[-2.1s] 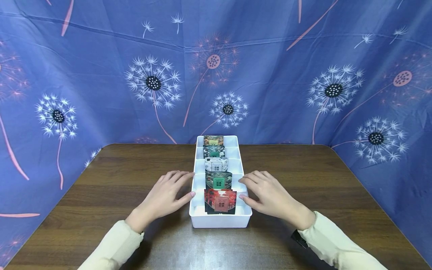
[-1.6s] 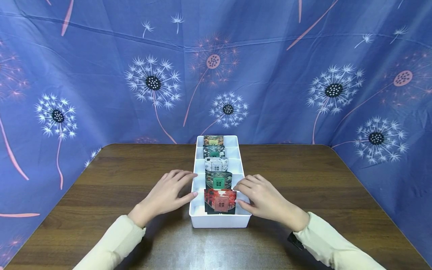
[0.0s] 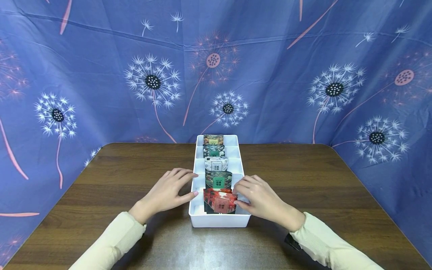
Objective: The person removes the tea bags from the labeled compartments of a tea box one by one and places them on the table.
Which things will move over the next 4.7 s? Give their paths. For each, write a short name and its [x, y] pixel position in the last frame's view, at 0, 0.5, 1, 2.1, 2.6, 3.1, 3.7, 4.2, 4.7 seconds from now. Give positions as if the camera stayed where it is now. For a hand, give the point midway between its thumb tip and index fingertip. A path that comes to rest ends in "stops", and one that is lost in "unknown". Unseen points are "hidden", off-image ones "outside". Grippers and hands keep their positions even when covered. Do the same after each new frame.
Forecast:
red tea bag: [223, 203] [223, 203] [222, 205] [222, 205] [224, 200] [230, 186] [246, 164] [259, 157] [264, 158]
right hand: [239, 201] [238, 202] [237, 204] [235, 202] [238, 195] [244, 179] [263, 158] [276, 149] [280, 151]

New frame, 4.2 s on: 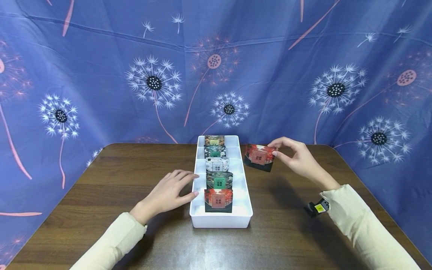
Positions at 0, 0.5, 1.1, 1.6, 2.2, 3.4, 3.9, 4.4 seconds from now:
right hand: [276, 150] [280, 152] [275, 154] [273, 153] [271, 151] [270, 152] [269, 151] [267, 151]

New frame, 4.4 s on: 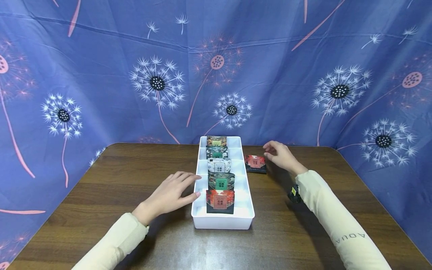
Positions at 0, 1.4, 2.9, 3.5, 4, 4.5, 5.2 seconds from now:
orange-red tea bag: [220, 202] [220, 202] [220, 203] [220, 204] [221, 203] [223, 198] [231, 183]
right hand: [269, 152] [246, 178] [232, 199] [231, 201] [232, 200] [233, 196] [244, 178]

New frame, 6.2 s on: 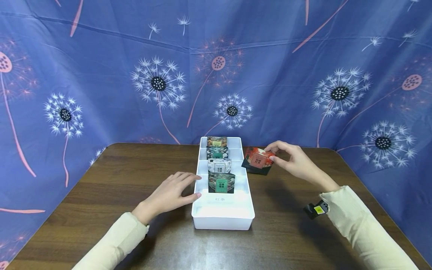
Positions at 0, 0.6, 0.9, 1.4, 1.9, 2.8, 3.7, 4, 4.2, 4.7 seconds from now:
orange-red tea bag: [258, 160] [271, 163] [279, 164] stops
right hand: [274, 155] [287, 158] [292, 160] [297, 160] [297, 159] [296, 156] stops

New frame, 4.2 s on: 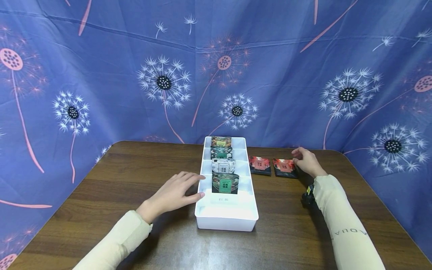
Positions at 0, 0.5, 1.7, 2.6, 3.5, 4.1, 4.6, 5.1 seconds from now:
right hand: [299, 157] [299, 158] [271, 168] [252, 178] [244, 183] [243, 184] [239, 185] [237, 186]

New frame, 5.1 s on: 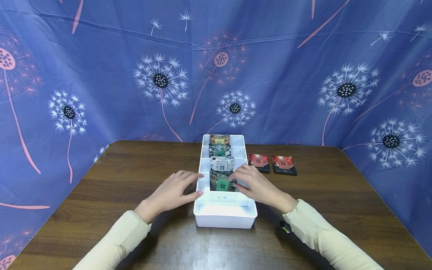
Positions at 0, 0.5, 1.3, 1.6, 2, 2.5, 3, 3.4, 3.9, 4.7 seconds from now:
green tea bag: [223, 182] [223, 182] [228, 182] [230, 180] [233, 176] [240, 165] [253, 158] [268, 157] [285, 160] [308, 163]
right hand: [236, 184] [236, 185] [239, 182] [241, 178] [244, 172] [253, 162] [268, 155] [283, 154] [301, 158] [324, 161]

